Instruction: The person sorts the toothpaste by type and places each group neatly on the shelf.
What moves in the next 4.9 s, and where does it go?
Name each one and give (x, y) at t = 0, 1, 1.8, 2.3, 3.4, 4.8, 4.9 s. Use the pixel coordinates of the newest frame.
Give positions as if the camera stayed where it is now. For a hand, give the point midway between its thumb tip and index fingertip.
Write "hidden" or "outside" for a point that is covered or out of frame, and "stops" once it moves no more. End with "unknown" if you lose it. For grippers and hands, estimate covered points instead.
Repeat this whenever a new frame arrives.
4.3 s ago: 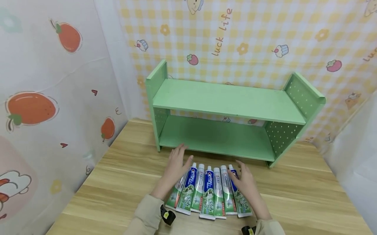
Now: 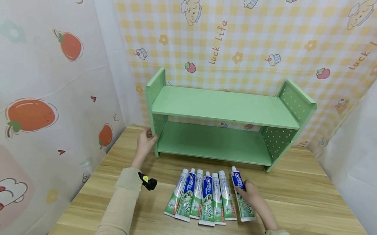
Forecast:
blue and green Crest toothpaste tube: (242, 196) (253, 178) (271, 161) (277, 144) (269, 108) stops
right hand: (238, 189) (250, 170) (270, 152) (274, 133) (267, 103) (268, 99) (267, 98)

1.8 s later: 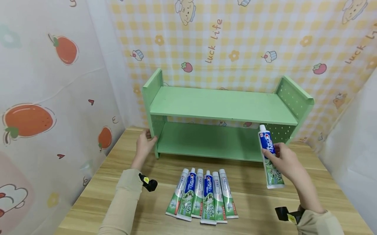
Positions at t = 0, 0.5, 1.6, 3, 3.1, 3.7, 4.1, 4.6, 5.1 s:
blue and green Crest toothpaste tube: (270, 159) (275, 141) (266, 106) stops
right hand: (268, 149) (272, 130) (264, 101) (265, 96) (264, 95) (255, 105) (249, 118) (242, 138) (232, 154)

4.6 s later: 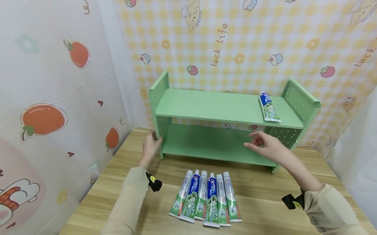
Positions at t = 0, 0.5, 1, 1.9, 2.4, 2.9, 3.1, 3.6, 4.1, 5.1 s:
silver and green toothpaste tube: (232, 198) (232, 198) (232, 198) (232, 198) (230, 197) (231, 197) (232, 198) (235, 198) (241, 188) (248, 164)
right hand: (245, 141) (236, 156) (229, 171) (227, 192) (227, 194) (227, 195) (228, 195) (233, 194) (240, 183) (249, 158)

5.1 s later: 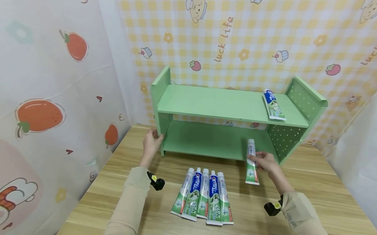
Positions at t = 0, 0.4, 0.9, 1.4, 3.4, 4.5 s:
silver and green toothpaste tube: (252, 163) (254, 155) (257, 148) (259, 147) hidden (261, 146)
right hand: (251, 156) (254, 150) (256, 143) (257, 144) unknown

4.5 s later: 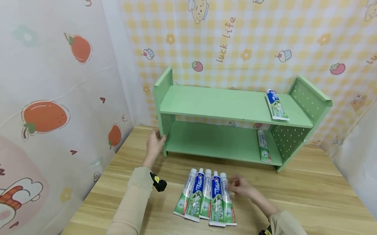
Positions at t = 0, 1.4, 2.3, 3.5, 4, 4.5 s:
silver and green toothpaste tube: (227, 200) (228, 199) (232, 195) (236, 164) (239, 150) (242, 145)
right hand: (227, 185) (224, 193) (227, 190) (235, 159) (239, 145) (241, 142)

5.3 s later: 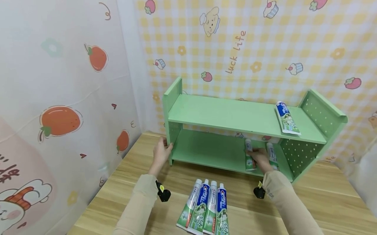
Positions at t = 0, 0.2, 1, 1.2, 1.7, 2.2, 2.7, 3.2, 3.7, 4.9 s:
blue and green Crest toothpaste tube: (222, 212) (222, 212) (222, 212) (222, 212) (222, 212) (222, 212) (222, 212) (222, 213) (224, 213) (242, 189)
right hand: (247, 152) (248, 151) (253, 156) (251, 158) (242, 170) (231, 187) (223, 201) (219, 205) (222, 207) (238, 181)

